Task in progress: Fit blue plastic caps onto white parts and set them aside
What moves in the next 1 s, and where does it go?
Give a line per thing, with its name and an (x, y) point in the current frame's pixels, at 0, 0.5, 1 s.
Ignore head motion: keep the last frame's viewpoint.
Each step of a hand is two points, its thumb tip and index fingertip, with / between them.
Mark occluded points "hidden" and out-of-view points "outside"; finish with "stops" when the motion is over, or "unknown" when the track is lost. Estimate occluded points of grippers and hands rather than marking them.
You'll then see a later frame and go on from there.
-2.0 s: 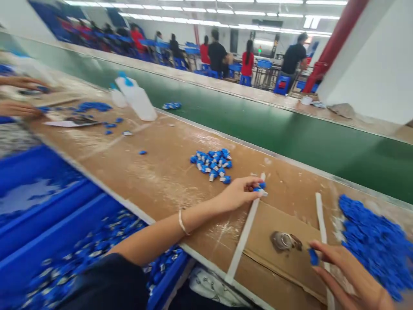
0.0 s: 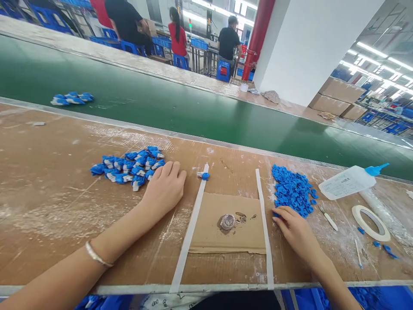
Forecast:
blue plastic cap: (276, 215) (278, 220) (280, 224)
right hand: (279, 216)/(272, 212) (270, 220)/(271, 221) (281, 229)/(272, 224)

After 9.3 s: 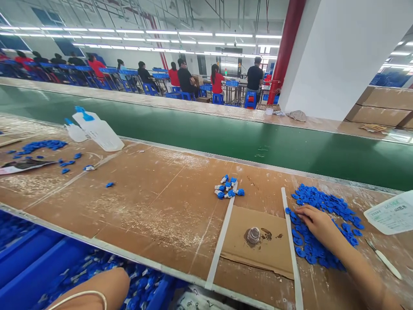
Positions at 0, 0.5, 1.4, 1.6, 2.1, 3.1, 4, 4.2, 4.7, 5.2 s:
blue and white plastic part: hidden hidden (243, 192) (238, 191) (246, 212) hidden (187, 185) stops
blue plastic cap: hidden hidden (262, 231) (254, 233) (268, 214) hidden hidden hidden hidden hidden
blue and white plastic part: hidden hidden hidden hidden hidden hidden hidden (226, 176) (238, 184) (240, 193)
right hand: (301, 213)/(294, 214) (299, 212)/(294, 213) (265, 235)/(258, 222) (255, 239)/(248, 226) (272, 218)/(270, 205) (289, 209)/(286, 209) (283, 205)/(278, 208) (283, 206)/(280, 209) (296, 215)/(280, 213) (262, 237)/(249, 225)

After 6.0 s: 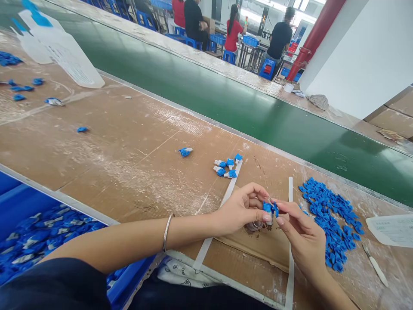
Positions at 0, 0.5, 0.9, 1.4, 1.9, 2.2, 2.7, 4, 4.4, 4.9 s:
blue and white plastic part: (267, 211) (262, 197) (235, 178) (208, 160) (188, 146) stops
blue plastic cap: (276, 209) (265, 196) hidden hidden hidden hidden hidden hidden hidden hidden
blue and white plastic part: hidden hidden hidden hidden (241, 162) (247, 161) (251, 177) (268, 210) (256, 178) (190, 153)
blue plastic cap: hidden hidden hidden hidden hidden hidden (291, 205) (270, 211) hidden hidden
left hand: (274, 221)/(265, 200) (266, 204)/(265, 182) (208, 150)/(212, 150) (205, 145)/(204, 144) (238, 162)/(244, 162) (247, 165)/(249, 156) (255, 178)/(257, 168) (273, 219)/(265, 201) (252, 181)/(256, 177) (229, 159)/(225, 156)
right hand: (277, 218)/(276, 207) (271, 220)/(266, 197) (303, 207)/(294, 206) (303, 202)/(294, 198) (294, 203)/(288, 199) (299, 207)/(289, 205) (293, 210)/(284, 201) (275, 223)/(269, 213) (300, 205)/(293, 196) (302, 205)/(298, 206)

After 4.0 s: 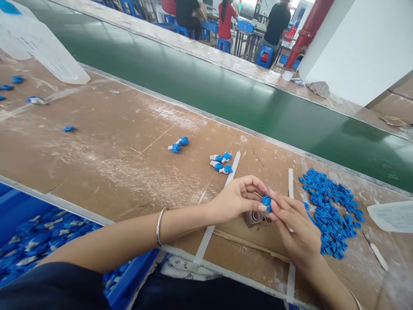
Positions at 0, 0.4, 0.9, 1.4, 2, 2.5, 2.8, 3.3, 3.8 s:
blue and white plastic part: (266, 204) (251, 171) (183, 148) stops
blue and white plastic part: hidden hidden hidden (229, 157) (251, 174) (265, 201) (269, 208) (267, 197) hidden
blue plastic cap: hidden hidden hidden hidden (259, 216) (283, 203) (279, 204) (268, 194) hidden
left hand: (272, 212)/(263, 194) (249, 175)/(253, 171) (226, 153)/(222, 149) (230, 160)/(230, 156) (255, 175)/(256, 164) (271, 205)/(270, 186) (276, 214)/(271, 190) (267, 199)/(266, 185) (200, 152)/(202, 151)
right hand: (274, 216)/(267, 207) (300, 197)/(293, 188) (302, 196)/(298, 197) (303, 201)/(299, 204) (263, 221)/(255, 207) (288, 211)/(286, 195) (282, 213)/(283, 197) (281, 210)/(274, 192) (304, 215)/(299, 215)

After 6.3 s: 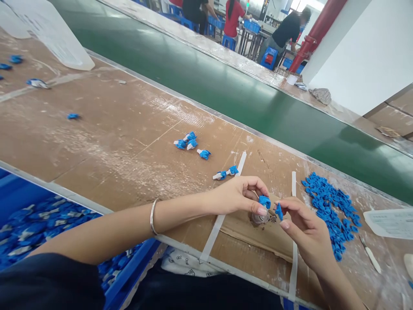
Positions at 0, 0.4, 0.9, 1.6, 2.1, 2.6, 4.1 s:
blue and white plastic part: (265, 204) (264, 205) (262, 200) (229, 164) (213, 148) stops
blue plastic cap: (279, 211) (271, 207) (264, 198) hidden hidden hidden hidden
blue and white plastic part: (232, 171) (232, 171) (232, 171) (232, 171) (232, 171) (234, 169) (269, 214)
left hand: (269, 220)/(265, 199) (269, 221)/(264, 200) (267, 212)/(261, 199) (218, 152)/(221, 154) (233, 163)/(235, 165) (233, 171)/(235, 171) (271, 223)/(273, 201)
right hand: (280, 220)/(276, 208) (270, 213)/(269, 203) (251, 219)/(269, 197) (302, 218)/(296, 217) (312, 229)/(303, 226) (314, 227)/(309, 221) (289, 225)/(288, 211)

